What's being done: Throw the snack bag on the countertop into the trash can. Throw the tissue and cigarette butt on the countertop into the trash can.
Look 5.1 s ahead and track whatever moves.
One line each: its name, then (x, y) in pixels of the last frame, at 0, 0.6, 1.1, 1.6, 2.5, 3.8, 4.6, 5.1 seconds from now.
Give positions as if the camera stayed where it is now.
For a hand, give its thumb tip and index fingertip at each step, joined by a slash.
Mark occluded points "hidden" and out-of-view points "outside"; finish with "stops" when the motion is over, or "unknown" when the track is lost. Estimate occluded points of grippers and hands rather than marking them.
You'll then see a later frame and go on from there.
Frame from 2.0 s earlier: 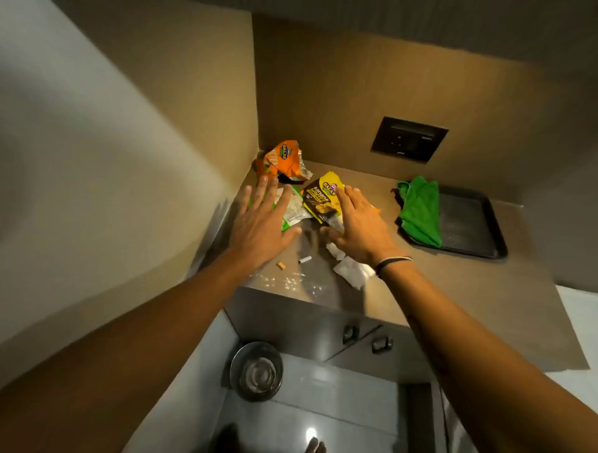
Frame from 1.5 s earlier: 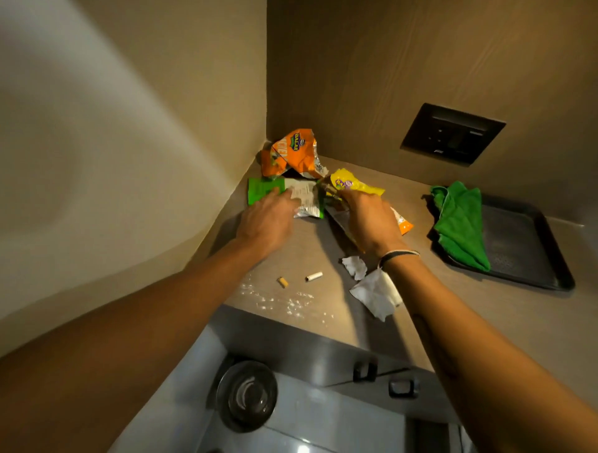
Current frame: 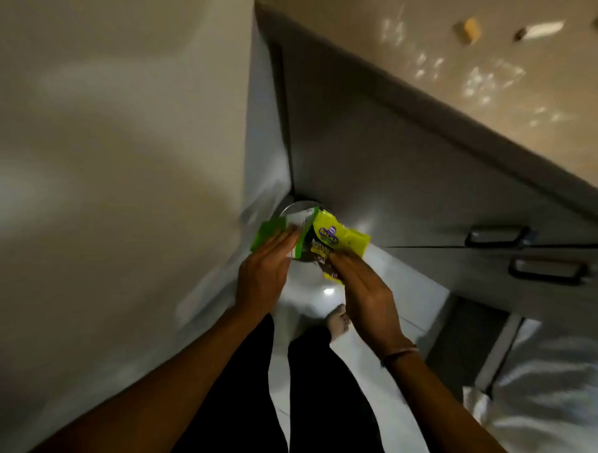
green and white snack bag: (286, 234) (316, 231) (316, 231) (316, 231) (316, 231) hidden hidden hidden
yellow snack bag: (336, 245) (303, 222) hidden hidden hidden hidden hidden hidden
crumpled orange snack bag: outside outside outside outside outside (304, 247) hidden hidden
flat orange and white snack bag: outside outside outside outside hidden (309, 223) hidden hidden
small crumpled white tissue: outside outside outside outside outside outside outside (403, 192)
left hand: (285, 251)/(294, 230) (302, 244)/(304, 220) (329, 230)/(309, 177) unknown
right hand: (350, 284)/(335, 254) (312, 250)/(310, 233) (352, 231)/(381, 176) outside unknown

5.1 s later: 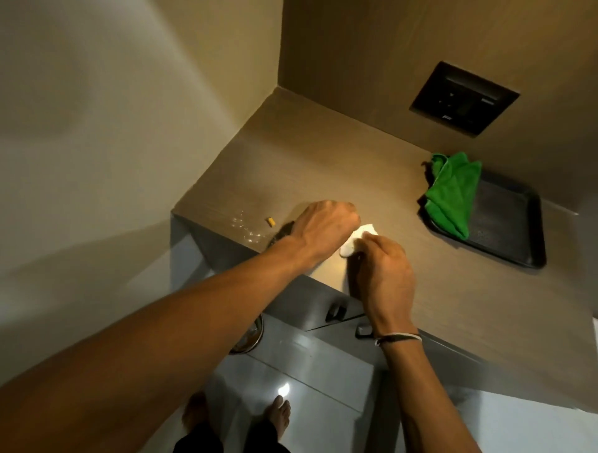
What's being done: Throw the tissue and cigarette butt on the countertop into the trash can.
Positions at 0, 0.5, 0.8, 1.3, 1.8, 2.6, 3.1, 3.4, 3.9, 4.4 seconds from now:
small crumpled white tissue: (265, 293) (214, 350) hidden hidden hidden hidden hidden hidden hidden hidden
large white tissue: (358, 240) (238, 354) (239, 348) (241, 338) stops
white cigarette butt: (302, 218) (302, 218) (302, 218) (302, 218) (302, 218) (261, 313) (241, 359) hidden hidden hidden
left hand: (345, 220)/(349, 219) (210, 354)/(215, 352) (229, 328)/(231, 323) (221, 345)/(221, 317) (271, 230)/(271, 188) (263, 222)/(265, 217) (203, 369)/(207, 365) (230, 329)/(229, 325) (229, 376)/(224, 352) (375, 253)/(364, 200)
right hand: (360, 257)/(364, 240) (249, 360)/(242, 352) (239, 339)/(239, 328) (227, 344)/(236, 316) (299, 251)/(304, 214) (293, 235)/(295, 222) (242, 363)/(238, 357) (233, 338)/(236, 328) (245, 358)/(256, 335) (397, 250)/(422, 216)

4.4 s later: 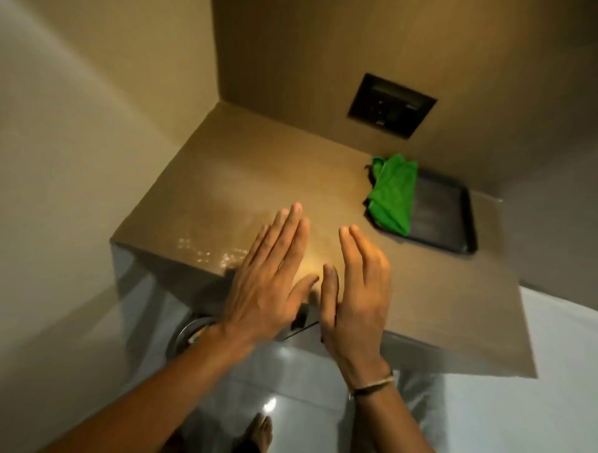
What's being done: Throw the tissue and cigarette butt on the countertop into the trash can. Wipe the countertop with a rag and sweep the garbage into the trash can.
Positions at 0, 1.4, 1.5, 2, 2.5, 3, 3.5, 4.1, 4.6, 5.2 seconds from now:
green rag: (393, 193) (386, 167) (375, 165) (211, 335) (213, 344) (213, 352) (191, 359) (280, 243) (266, 227) (224, 263)
metal mesh trash can: (194, 338) (194, 338) (194, 338) (194, 338) (194, 338) (205, 349) (173, 376) (174, 337) (187, 341) (171, 338)
left hand: (319, 261)/(304, 211) (342, 208)/(326, 177) (325, 212)/(312, 178) (178, 355)/(159, 323) (190, 362)/(173, 354) (183, 365)/(182, 365) (137, 402)/(131, 401) (137, 370)/(128, 354) (148, 367)/(140, 361) (129, 371)/(126, 351)
right hand: (338, 256)/(355, 222) (388, 188)/(394, 153) (378, 198)/(387, 156) (223, 361)/(208, 331) (223, 368)/(215, 344) (224, 371)/(214, 349) (199, 410)/(192, 356) (287, 262)/(289, 224) (268, 248)/(266, 213) (241, 257)/(232, 240)

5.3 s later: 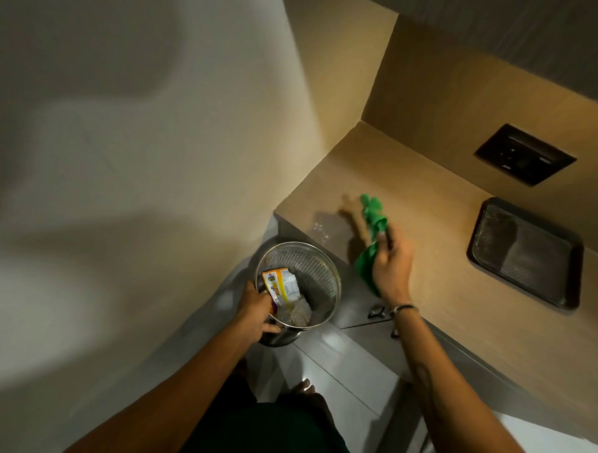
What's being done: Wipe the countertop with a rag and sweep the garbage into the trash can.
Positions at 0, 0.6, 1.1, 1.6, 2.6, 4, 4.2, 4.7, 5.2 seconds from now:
green rag: (373, 232) (337, 205) (312, 264) (354, 186) (440, 256) (289, 323) (290, 314) (290, 308) (344, 284)
metal mesh trash can: (297, 288) (284, 274) (273, 274) (269, 263) (317, 300) (276, 322) (275, 315) (301, 319) (301, 319)
left hand: (270, 297)/(266, 285) (262, 288)/(257, 279) (260, 295)/(260, 283) (257, 285)/(254, 273) (282, 299)/(282, 286) (271, 338)/(265, 329) (271, 325)/(268, 319) (272, 318)/(262, 308) (320, 291)/(318, 256)
right hand: (381, 236)/(378, 223) (345, 219)/(343, 194) (326, 250)/(317, 241) (353, 195)/(361, 175) (433, 282)/(444, 253) (291, 343)/(289, 322) (294, 329)/(291, 313) (297, 323)/(292, 307) (352, 310)/(355, 279)

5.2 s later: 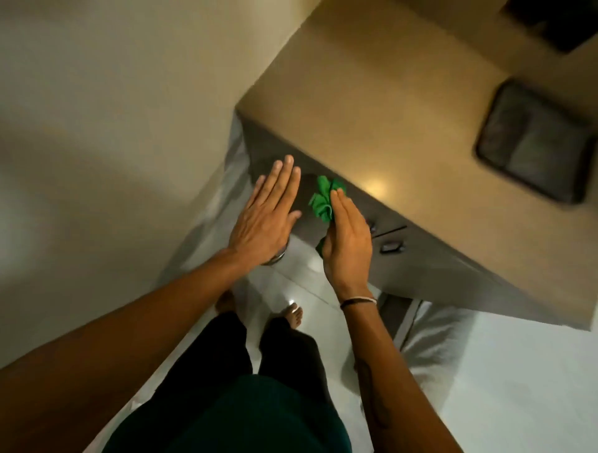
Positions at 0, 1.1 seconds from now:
green rag: (324, 201) (539, 131)
left hand: (297, 212)/(292, 170) (379, 145)/(376, 91)
right hand: (335, 230)/(337, 193) (466, 115)/(508, 101)

